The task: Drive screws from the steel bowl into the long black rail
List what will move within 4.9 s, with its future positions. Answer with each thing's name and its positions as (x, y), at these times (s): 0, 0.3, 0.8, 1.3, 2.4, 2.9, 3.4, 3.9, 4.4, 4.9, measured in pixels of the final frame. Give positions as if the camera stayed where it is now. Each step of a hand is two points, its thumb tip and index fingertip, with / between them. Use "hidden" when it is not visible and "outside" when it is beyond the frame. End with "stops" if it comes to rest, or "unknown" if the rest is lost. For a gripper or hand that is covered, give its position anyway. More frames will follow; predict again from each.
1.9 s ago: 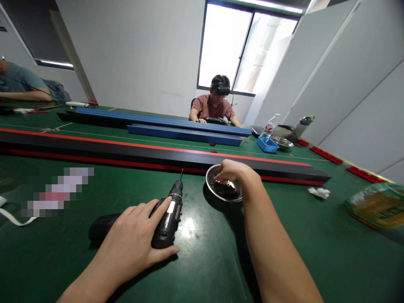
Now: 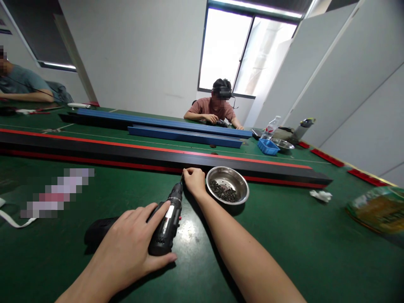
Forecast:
right hand: (184, 170)/(181, 172) (184, 170)/(180, 174) (188, 165)/(181, 171) (188, 168)/(182, 173) (188, 169)/(182, 173) (188, 170)/(182, 173) (184, 169)/(184, 177) (213, 180)/(219, 184) (223, 193)/(222, 191) (217, 177)/(220, 178)

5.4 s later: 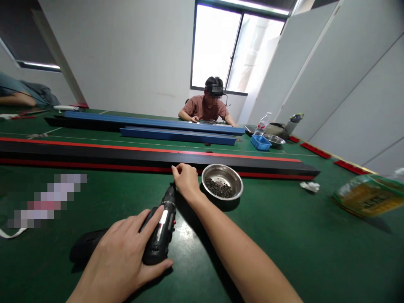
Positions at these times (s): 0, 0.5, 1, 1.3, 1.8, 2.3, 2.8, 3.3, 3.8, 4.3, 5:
black cordless drill: (157, 235) (157, 236) (157, 235) (157, 235) (159, 234) (159, 235) (158, 234) (159, 235) (160, 231) (162, 221) (162, 219)
left hand: (165, 254)/(163, 210) (165, 256)/(163, 211) (165, 255)/(163, 210) (165, 255)/(162, 210) (166, 254)/(163, 208) (166, 255)/(163, 209) (167, 254)/(164, 209) (170, 254)/(164, 210) (169, 249)/(165, 208) (171, 239)/(168, 200) (171, 238)/(168, 199)
right hand: (173, 167)/(172, 172) (175, 169)/(174, 174) (176, 169)/(175, 175) (176, 169)/(175, 174) (177, 169)/(175, 176) (181, 166)/(176, 175) (177, 168)/(173, 174) (181, 170)/(176, 172) (184, 175)/(177, 167) (209, 188)/(203, 181) (219, 180)/(216, 179)

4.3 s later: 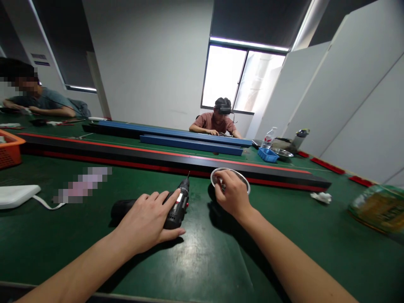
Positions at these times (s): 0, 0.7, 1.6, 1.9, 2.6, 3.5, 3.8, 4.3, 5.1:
black cordless drill: (174, 209) (174, 208) (175, 208) (175, 208) (172, 215) (167, 226) (168, 226) (168, 225) (169, 221)
left hand: (181, 226)/(181, 191) (181, 226)/(180, 191) (183, 227)/(180, 191) (183, 226)/(180, 191) (178, 237)/(177, 196) (175, 243)/(176, 203) (174, 242)/(176, 202) (175, 243)/(175, 203) (177, 242)/(177, 198)
right hand: (217, 183)/(212, 177) (226, 180)/(223, 180) (221, 188)/(221, 189) (223, 190)/(222, 190) (224, 177)/(222, 178) (187, 174)/(185, 176) (189, 175)/(186, 177) (190, 175)/(187, 179) (192, 172)/(187, 173)

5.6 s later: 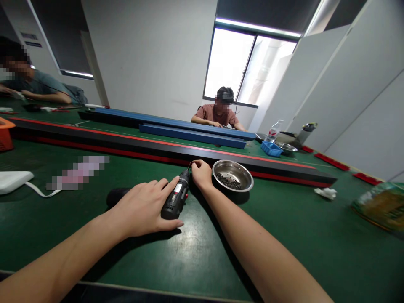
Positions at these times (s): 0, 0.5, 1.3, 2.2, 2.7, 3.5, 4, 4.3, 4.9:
left hand: (182, 221)/(179, 178) (182, 218)/(179, 177) (181, 220)/(177, 180) (181, 221)/(176, 182) (181, 221)/(176, 181) (181, 224)/(177, 182) (181, 231)/(178, 182) (181, 233)/(178, 184) (177, 237)/(178, 185)
right hand: (194, 164)/(191, 163) (191, 165)/(189, 161) (219, 177)/(222, 176) (222, 167)/(220, 165) (222, 163)/(220, 162) (195, 164)/(194, 166) (189, 160)/(186, 161) (189, 160)/(187, 161) (190, 164)/(189, 165)

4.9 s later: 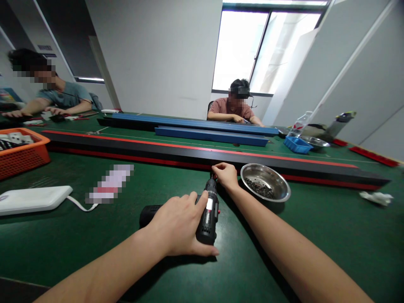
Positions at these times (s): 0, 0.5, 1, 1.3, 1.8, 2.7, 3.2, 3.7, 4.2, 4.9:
left hand: (218, 255)/(208, 195) (217, 256)/(209, 195) (216, 252)/(208, 196) (216, 250)/(209, 196) (215, 250)/(208, 198) (220, 238)/(209, 191) stops
right hand: (213, 168)/(212, 169) (213, 168)/(212, 169) (215, 168)/(212, 171) (215, 166)/(212, 171) (214, 166)/(210, 169) (251, 175)/(248, 175) (253, 179)/(249, 178) (248, 186)/(247, 185) (249, 184)/(248, 186) (249, 183)/(248, 183)

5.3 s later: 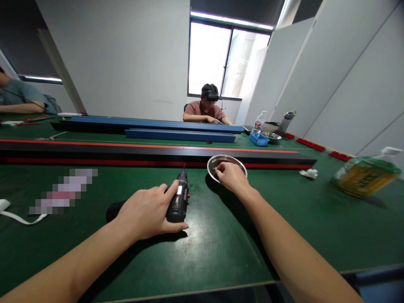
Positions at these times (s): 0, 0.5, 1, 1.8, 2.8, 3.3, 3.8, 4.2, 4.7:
black cordless drill: (175, 201) (175, 201) (175, 202) (176, 205) (176, 205) (175, 205) (175, 205) (176, 209) (176, 210)
left hand: (186, 223)/(178, 183) (187, 222)/(178, 183) (187, 223)/(178, 183) (188, 228)/(178, 186) (187, 229)/(179, 186) (187, 229)/(179, 186) (186, 230)/(179, 186) (186, 233)/(179, 188) (186, 237)/(180, 189)
right hand: (217, 171)/(216, 173) (217, 171)/(217, 174) (216, 172)/(217, 175) (216, 171)/(217, 172) (216, 170)/(218, 171) (216, 170)/(217, 172) (218, 169)/(218, 169) (189, 165)/(186, 166) (187, 164)/(186, 164)

